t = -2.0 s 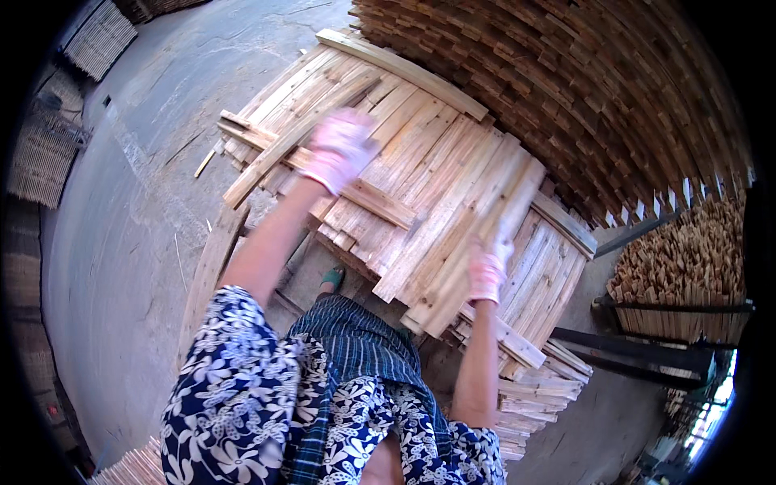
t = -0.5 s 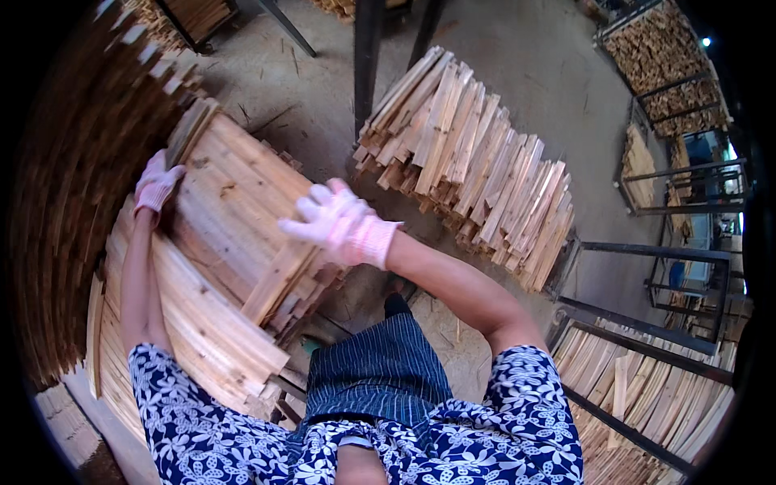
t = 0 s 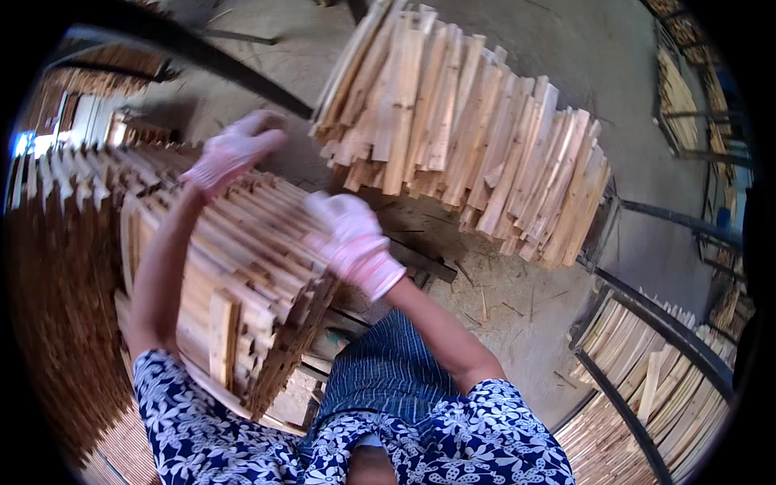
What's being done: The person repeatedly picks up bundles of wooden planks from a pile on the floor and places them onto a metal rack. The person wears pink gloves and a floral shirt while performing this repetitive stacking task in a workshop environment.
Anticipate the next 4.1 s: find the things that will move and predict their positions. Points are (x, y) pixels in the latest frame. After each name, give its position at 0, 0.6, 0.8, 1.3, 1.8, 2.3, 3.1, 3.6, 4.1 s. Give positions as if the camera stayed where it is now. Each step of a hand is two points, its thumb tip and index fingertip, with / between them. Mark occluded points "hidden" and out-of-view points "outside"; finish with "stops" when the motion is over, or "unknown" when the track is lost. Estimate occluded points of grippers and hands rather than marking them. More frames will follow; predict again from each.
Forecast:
bundle of wooden planks: (415, 99) (415, 105) (419, 107) (423, 172) (424, 183) (440, 176) (178, 417) (183, 424) (179, 430)
left hand: (275, 135)/(275, 124) (409, 123)/(377, 122) (422, 135)/(378, 125) (399, 214)/(387, 210) (417, 221)/(398, 209) (437, 272)/(401, 215) (177, 451)/(170, 418) (184, 430)/(170, 431) (189, 408)/(168, 406)
right hand: (309, 239)/(317, 201) (399, 146)/(433, 142) (425, 137)/(448, 148) (448, 212)/(442, 207) (442, 223)/(440, 208) (465, 282)/(470, 229) (169, 434)/(154, 403) (167, 425)/(158, 399) (166, 359)/(147, 303)

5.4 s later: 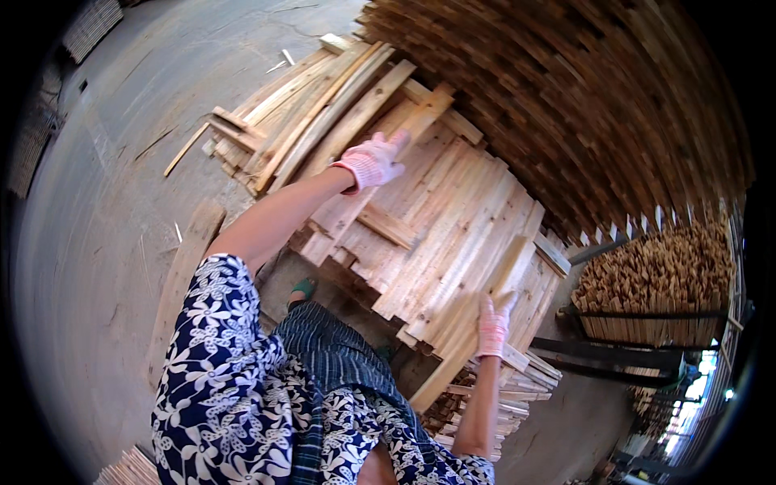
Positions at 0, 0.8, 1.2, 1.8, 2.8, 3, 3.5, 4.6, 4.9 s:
bundle of wooden planks: (352, 145) (367, 155) (366, 161) (433, 235) (490, 294) (492, 294) (501, 307) (507, 301) (513, 307)
single wooden plank: hidden hidden hidden hidden (503, 295) (503, 294) (522, 327) (545, 328) (520, 334)
left hand: (400, 169)/(401, 135) (341, 111)/(318, 87) (356, 131)/(348, 89) (450, 208)/(441, 166) (504, 307)/(516, 271) (507, 305)/(518, 265) (499, 339)/(506, 309) (446, 382)/(480, 351) (450, 410)/(489, 391)
right hand: (484, 295)/(516, 292) (401, 118)/(433, 125) (395, 124)/(388, 127) (476, 224)/(458, 215) (525, 285)/(529, 275) (533, 281)/(544, 276) (536, 298)/(550, 290) (549, 303)/(564, 291) (537, 300)/(540, 293)

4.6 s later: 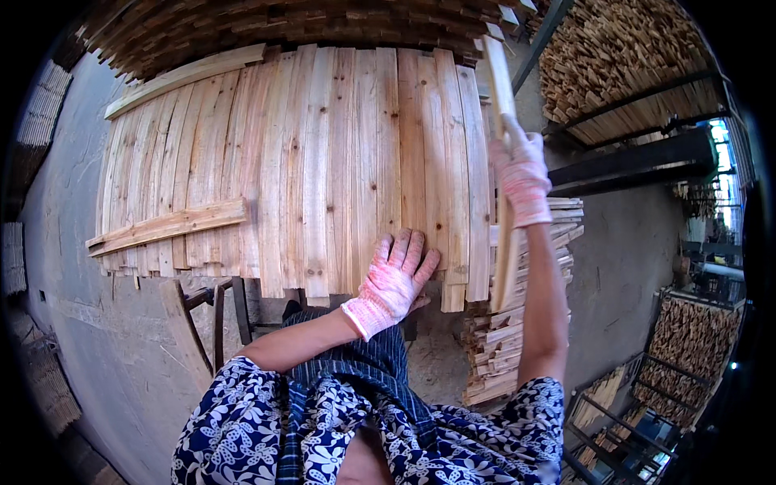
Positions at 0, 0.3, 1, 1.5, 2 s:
single wooden plank: (508, 176) (489, 195) (455, 182) (493, 203) (493, 203)
left hand: (425, 304)/(436, 253) (455, 327)/(482, 287) (430, 273)/(463, 238) (422, 270)/(460, 238) (379, 270)/(417, 268)
right hand: (492, 144)/(501, 119) (482, 146)/(481, 137) (493, 144)/(497, 126) (480, 266)/(498, 259) (478, 287)/(491, 282)

